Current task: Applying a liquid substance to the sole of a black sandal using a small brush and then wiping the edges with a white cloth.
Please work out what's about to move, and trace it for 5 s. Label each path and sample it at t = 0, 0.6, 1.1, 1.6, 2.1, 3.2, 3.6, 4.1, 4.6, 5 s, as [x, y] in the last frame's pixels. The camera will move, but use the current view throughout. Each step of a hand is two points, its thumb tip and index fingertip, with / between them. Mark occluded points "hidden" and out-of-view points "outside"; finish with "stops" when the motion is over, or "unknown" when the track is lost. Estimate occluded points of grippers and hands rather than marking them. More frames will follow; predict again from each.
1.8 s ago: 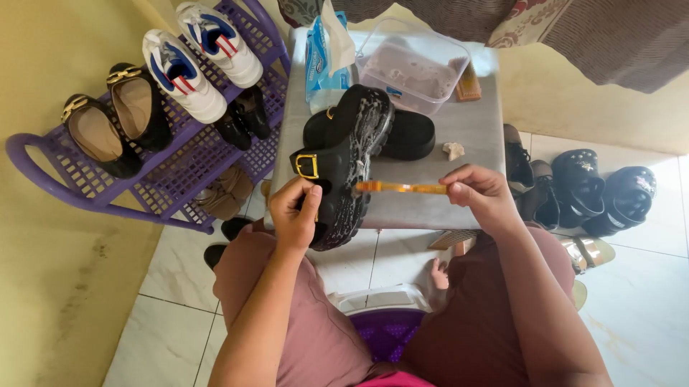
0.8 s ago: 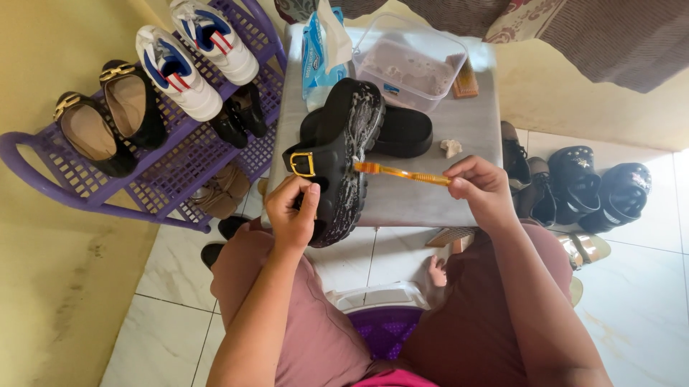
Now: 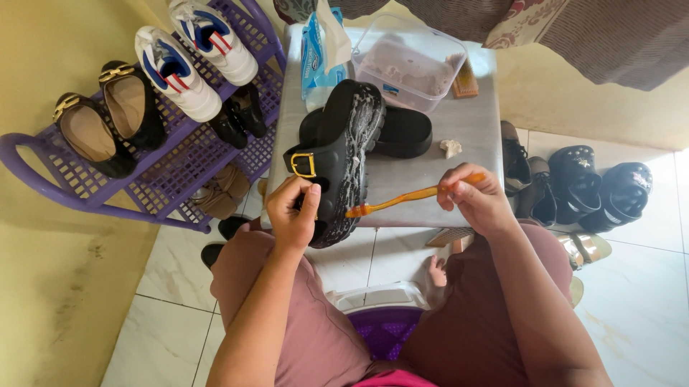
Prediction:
orange toothbrush: [416, 196] [416, 186] [414, 194] [417, 194] [413, 193] [411, 188] [403, 205] [408, 202] [410, 199] [422, 178]
right hand: [456, 183]/[447, 182] [458, 180]/[448, 175] [454, 184]/[444, 181] [455, 183]/[446, 179] [452, 182]/[444, 177] [450, 180]/[440, 176] [438, 195]/[431, 192] [445, 191]/[436, 189] [446, 191]/[437, 188] [463, 175]/[452, 170]

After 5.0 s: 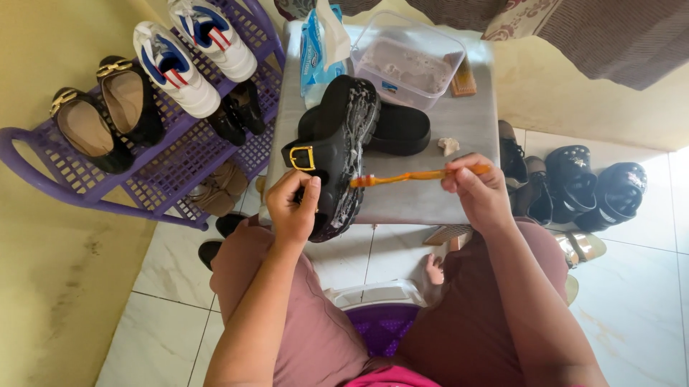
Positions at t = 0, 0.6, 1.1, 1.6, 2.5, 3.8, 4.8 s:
black platform sandal with gold buckle: [335, 157] [343, 162] [348, 162] stops
orange toothbrush: [420, 175] [421, 166] [418, 185] [435, 155] [424, 178] [433, 168] [435, 160]
left hand: [316, 174]/[316, 198] [321, 179]/[319, 203] [325, 183]/[321, 205] stops
right hand: [460, 172]/[450, 167] [462, 165]/[451, 159] [457, 174]/[448, 170] [479, 157]/[468, 150] [465, 167]/[454, 164] [476, 164]/[466, 159] [478, 160]/[467, 153]

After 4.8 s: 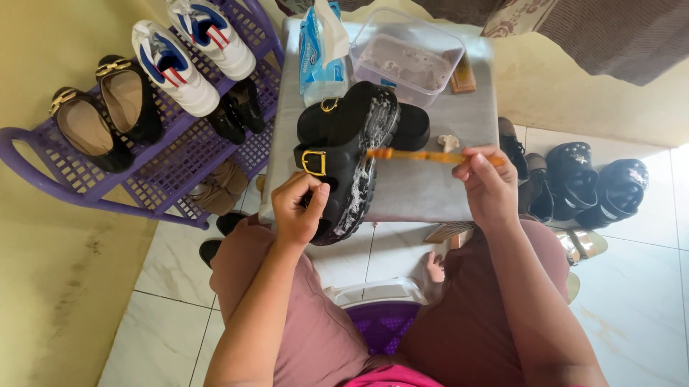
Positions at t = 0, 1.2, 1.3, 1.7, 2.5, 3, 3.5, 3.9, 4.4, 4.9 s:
black platform sandal with gold buckle: [349, 161] [340, 156] [337, 154] [329, 152] [310, 144] [299, 139] [300, 139] [299, 139] [303, 140] [319, 146]
orange toothbrush: [435, 157] [420, 173] [421, 175] [413, 186] [406, 183] [403, 185] [402, 187] [393, 202] [395, 201] [409, 186]
left hand: [327, 181]/[323, 204] [320, 176]/[319, 199] [316, 174]/[317, 199] [312, 174]/[313, 197] [293, 169]/[301, 189] [291, 170]/[293, 178] [294, 170]/[295, 176] [292, 169]/[294, 177] [294, 169]/[297, 178] [304, 174]/[308, 190]
right hand: [478, 157]/[467, 150] [461, 171]/[452, 166] [461, 171]/[451, 167] [452, 178]/[443, 174] [446, 181]/[438, 176] [443, 182]/[433, 177] [440, 184]/[432, 179] [426, 195]/[419, 192] [429, 193]/[422, 189] [449, 178]/[439, 174]

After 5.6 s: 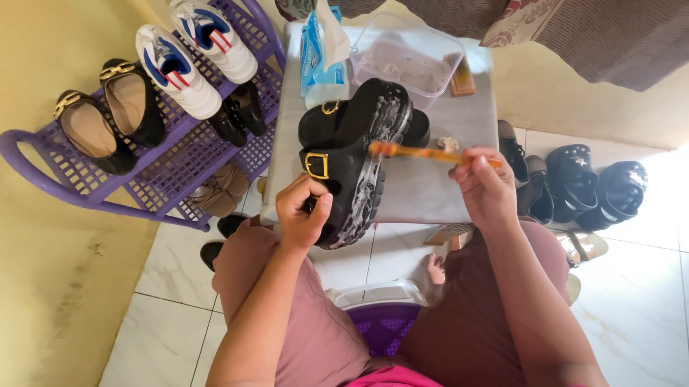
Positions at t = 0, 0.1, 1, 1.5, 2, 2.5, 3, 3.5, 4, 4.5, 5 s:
orange toothbrush: [435, 155] [438, 154] [443, 148] [429, 178] [433, 160] [425, 187] [448, 140] [452, 143] [450, 147] [451, 140] [443, 149]
left hand: [330, 190]/[327, 206] [328, 189]/[325, 205] [314, 184]/[317, 203] [314, 183]/[318, 202] [313, 184]/[317, 202] [313, 182]/[317, 201] [314, 183]/[317, 201] [316, 184]/[318, 203] [324, 187]/[323, 206] [331, 189]/[330, 205] [330, 188]/[328, 205]
right hand: [479, 160]/[469, 151] [483, 159]/[473, 150] [488, 156]/[476, 148] [474, 171]/[462, 167] [479, 161]/[467, 155] [468, 175]/[457, 173] [491, 151]/[481, 142] [496, 149]/[486, 142] [495, 151]/[485, 145] [495, 149]/[485, 143] [488, 155]/[476, 149]

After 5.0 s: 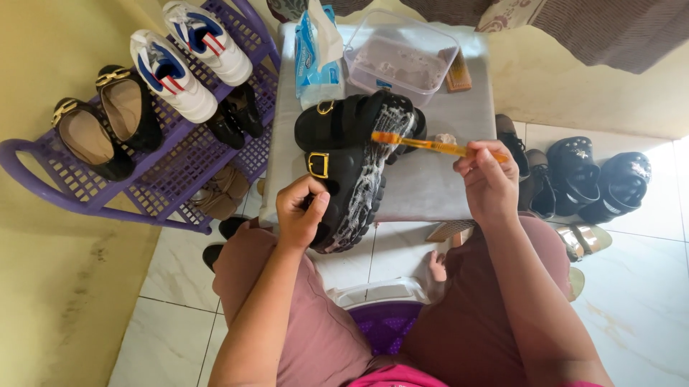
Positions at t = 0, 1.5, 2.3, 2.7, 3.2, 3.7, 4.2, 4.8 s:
orange toothbrush: [439, 147] [452, 132] [455, 129] [451, 135] [456, 134] [454, 144] [450, 141] [438, 148]
right hand: [484, 152]/[473, 146] [494, 142]/[482, 136] [495, 140]/[484, 134] [495, 142]/[483, 137] [499, 141]/[487, 137] [499, 143]/[487, 141] [494, 144]/[482, 141] [481, 149]/[471, 144]

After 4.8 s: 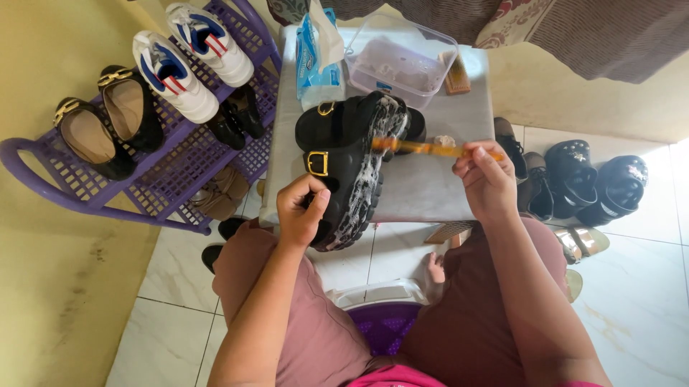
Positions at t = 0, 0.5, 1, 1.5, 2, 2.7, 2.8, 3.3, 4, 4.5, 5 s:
black platform sandal with gold buckle: [354, 170] [352, 169] [350, 169] [343, 167] [340, 168] [339, 164] [331, 162] [311, 154] [318, 154] [343, 166] [378, 187]
orange toothbrush: [438, 149] [440, 139] [417, 177] [486, 126] [471, 158] [454, 169] [450, 174] hidden hidden [481, 206] [481, 206]
white tissue: [327, 35] [327, 35] [327, 35] [327, 35] [327, 35] [327, 35] [327, 35] [327, 35] [381, 26] [459, 113] [450, 127]
left hand: [327, 187]/[327, 205] [326, 186]/[327, 203] [325, 186]/[326, 204] [317, 183]/[319, 199] [315, 183]/[319, 199] [313, 182]/[315, 197] [307, 180]/[311, 196] [292, 176]/[297, 191] [301, 174]/[305, 192] [316, 191]/[312, 209] [350, 202]/[344, 216]
right hand: [480, 151]/[470, 145] [480, 146]/[471, 140] [457, 165]/[447, 162] [528, 136]/[521, 127] [492, 169]/[492, 164] [468, 190]/[475, 185] [465, 187]/[471, 182] [425, 139]/[431, 134] [397, 58]/[395, 37] [509, 127]/[549, 79] [470, 153]/[462, 137]

